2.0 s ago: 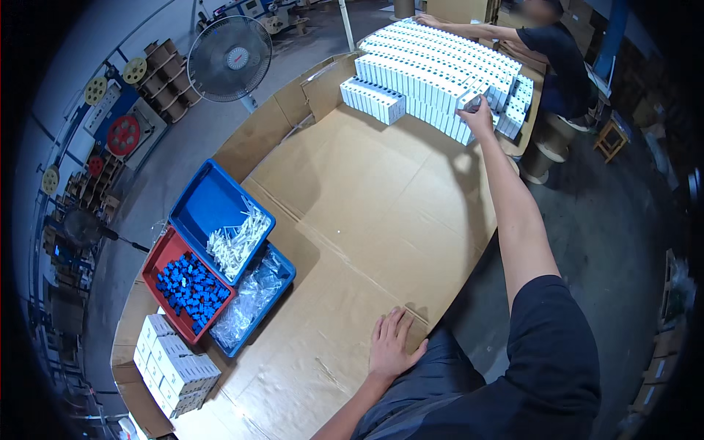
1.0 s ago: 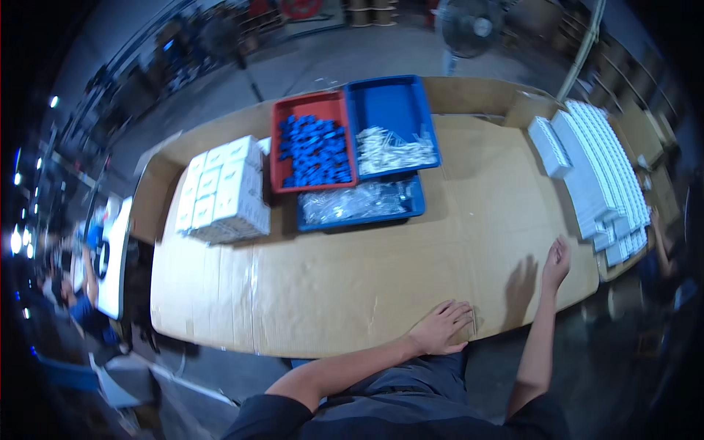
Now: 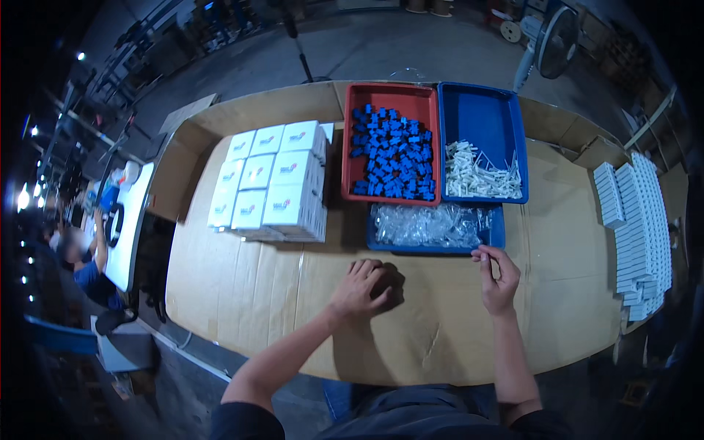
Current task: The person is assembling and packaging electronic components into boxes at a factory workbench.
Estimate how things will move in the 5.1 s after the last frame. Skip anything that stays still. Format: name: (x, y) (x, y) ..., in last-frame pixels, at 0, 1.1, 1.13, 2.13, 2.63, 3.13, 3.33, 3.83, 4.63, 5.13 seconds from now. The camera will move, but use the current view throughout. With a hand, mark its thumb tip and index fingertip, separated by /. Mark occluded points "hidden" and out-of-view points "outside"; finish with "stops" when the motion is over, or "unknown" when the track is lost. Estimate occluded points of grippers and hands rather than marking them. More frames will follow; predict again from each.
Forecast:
small white plastic box with logo: hidden (290, 141) (291, 140) (282, 99) (376, 210) (418, 350) (404, 363) (410, 381) (405, 376) (398, 382)
left hand: (389, 292)/(385, 271) (394, 306)/(385, 280) (394, 305)/(386, 279) (393, 300)/(383, 276) (387, 283)/(382, 265) (390, 328)/(427, 327) (391, 350)/(419, 347) (401, 374)/(424, 366) (403, 371)/(420, 368) (394, 376)/(413, 378)
right hand: (483, 254)/(481, 249) (284, 146)/(290, 135) (284, 146)/(290, 135) (291, 105)/(287, 84) (382, 226)/(402, 175) (424, 355)/(426, 329) (413, 373)/(418, 344) (405, 402)/(414, 368) (410, 398)/(410, 368) (407, 402)/(404, 372)

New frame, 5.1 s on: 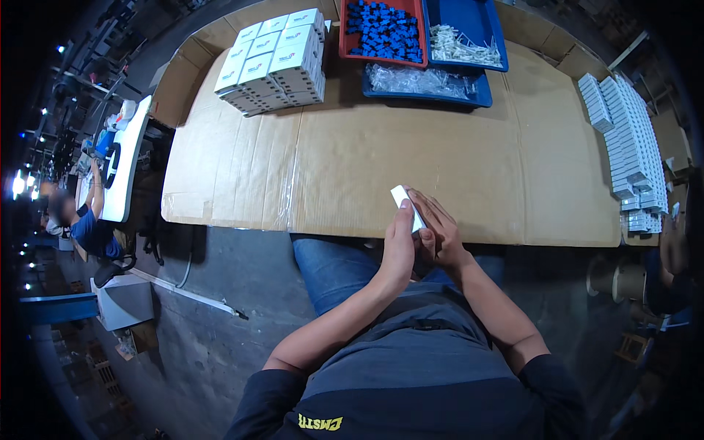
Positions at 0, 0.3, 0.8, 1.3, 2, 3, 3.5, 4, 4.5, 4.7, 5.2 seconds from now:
small white plastic box with logo: (407, 209) (405, 214) (416, 211) (414, 208) (419, 205) (397, 207) (399, 213) (401, 221) (395, 201) (396, 198) (414, 219)
left hand: (403, 201)/(423, 215) (400, 206)/(421, 214) (418, 213)/(408, 186) (416, 214)/(405, 187) (427, 225)/(400, 174) (415, 232)/(384, 179) (416, 239)/(385, 185) (414, 250)/(388, 193) (407, 232)/(380, 172) (365, 191)/(392, 175) (392, 202)/(427, 205)
right hand: (420, 228)/(413, 193) (419, 233)/(409, 197) (421, 230)/(425, 198) (423, 228)/(419, 202) (434, 195)/(418, 193) (412, 204)/(395, 209) (414, 210)/(401, 230) (416, 219)/(402, 239) (413, 216)/(402, 192) (405, 243)/(413, 191) (409, 252)/(411, 192)

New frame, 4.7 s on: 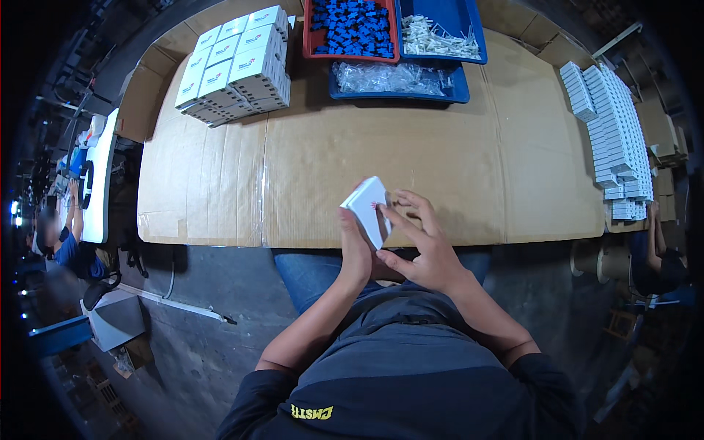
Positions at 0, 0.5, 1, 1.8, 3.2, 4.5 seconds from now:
small white plastic box with logo: (368, 211) (388, 233) (373, 208) (362, 208) (385, 218) (372, 221)
left hand: (335, 209)/(364, 183) (364, 217)/(402, 214) (374, 214)/(358, 182) (356, 207)/(381, 214) (392, 249)/(359, 188) (383, 245)/(360, 188)
right hand: (381, 259)/(386, 204) (385, 270)/(383, 208) (409, 225)/(393, 182) (381, 230)/(377, 202) (390, 225)/(385, 201) (370, 227)/(372, 206)

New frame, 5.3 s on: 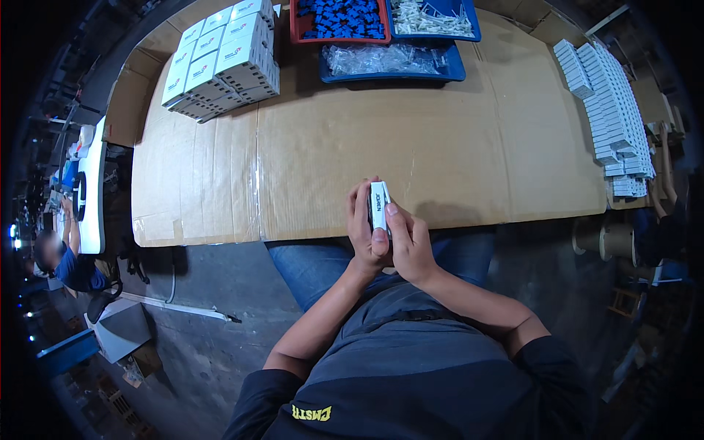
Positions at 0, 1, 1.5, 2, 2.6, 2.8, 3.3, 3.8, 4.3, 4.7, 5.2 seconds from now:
small white plastic box with logo: (380, 209) (402, 222) (402, 233) (384, 237) (382, 225) (386, 225) (380, 231) (387, 235) (377, 235) (377, 241) (387, 256)
left hand: (383, 230)/(368, 180) (371, 205)/(413, 201) (381, 228)/(416, 216) (362, 228)/(376, 198) (377, 223)/(394, 217) (379, 221)/(401, 221) (373, 228)/(381, 205) (400, 265)/(368, 201) (365, 242)/(368, 206) (366, 255)/(370, 211) (387, 290)/(380, 228)
right hand: (392, 206)/(375, 202) (395, 258)/(392, 202) (417, 275)/(402, 218) (411, 267)/(408, 223) (401, 252)/(401, 223) (401, 248)/(403, 221) (399, 251)/(398, 224) (397, 247)/(393, 217) (385, 266)/(389, 231) (389, 266)/(391, 234) (407, 232)/(384, 241)

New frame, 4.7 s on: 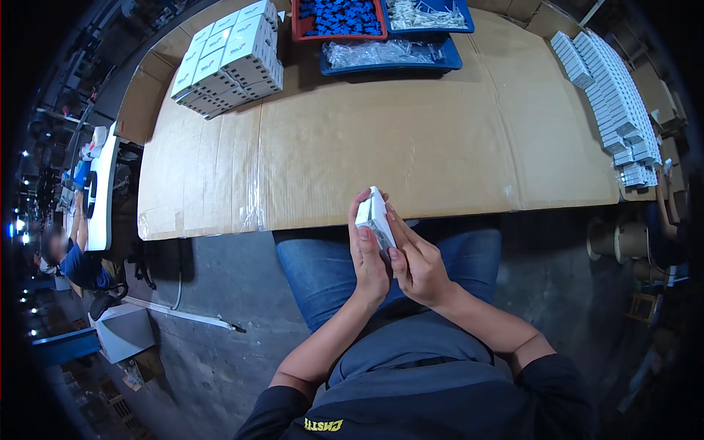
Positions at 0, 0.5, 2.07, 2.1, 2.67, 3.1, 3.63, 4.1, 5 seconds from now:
small white plastic box with logo: (375, 220) (387, 239) (367, 222) (367, 220) (400, 244) (391, 227) (375, 218) (375, 227) (372, 223)
left hand: (360, 230)/(368, 191) (383, 267)/(378, 205) (354, 237)/(362, 205) (354, 234)/(361, 201) (375, 233)/(408, 222) (383, 226)/(374, 195) (367, 216)/(388, 215) (367, 225)/(388, 224) (366, 225)/(362, 195)
right hand: (389, 250)/(390, 213) (409, 218)/(385, 229) (390, 273)/(388, 208) (390, 273)/(390, 209) (395, 283)/(395, 219) (414, 232)/(397, 189) (391, 243)/(389, 212) (396, 243)/(391, 219) (384, 257)/(388, 219)

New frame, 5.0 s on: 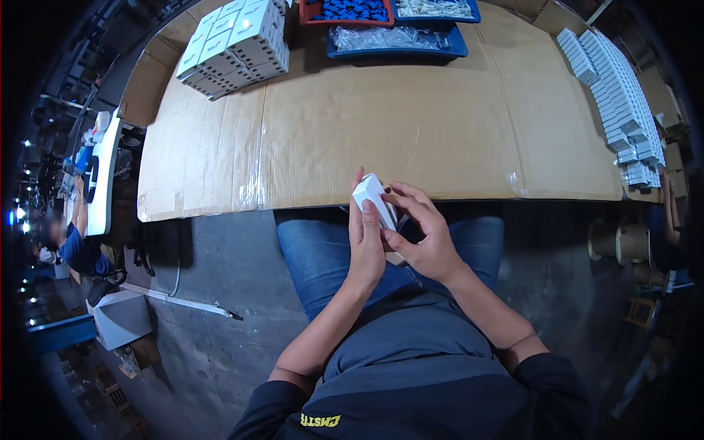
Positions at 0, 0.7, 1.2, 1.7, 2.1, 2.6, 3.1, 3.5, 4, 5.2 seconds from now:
small white plastic box with logo: (374, 201) (367, 204) (393, 222) (382, 218) (387, 221) (381, 218) (401, 221) (394, 224) (395, 225) (389, 218)
left hand: (367, 202)/(364, 174) (365, 218)/(354, 178) (401, 248)/(381, 186) (402, 242)/(368, 184) (399, 238)/(376, 191) (394, 239)/(368, 187) (371, 207)/(405, 205) (372, 208)/(406, 211) (377, 210)/(407, 213) (410, 235)/(376, 187)
right hand: (385, 236)/(389, 197) (391, 229)/(381, 201) (403, 207)/(377, 216) (393, 213)/(383, 203) (394, 223)/(383, 203) (397, 216)/(382, 200) (392, 253)/(402, 197) (390, 255)/(391, 204) (396, 253)/(393, 206) (406, 216)/(382, 214)

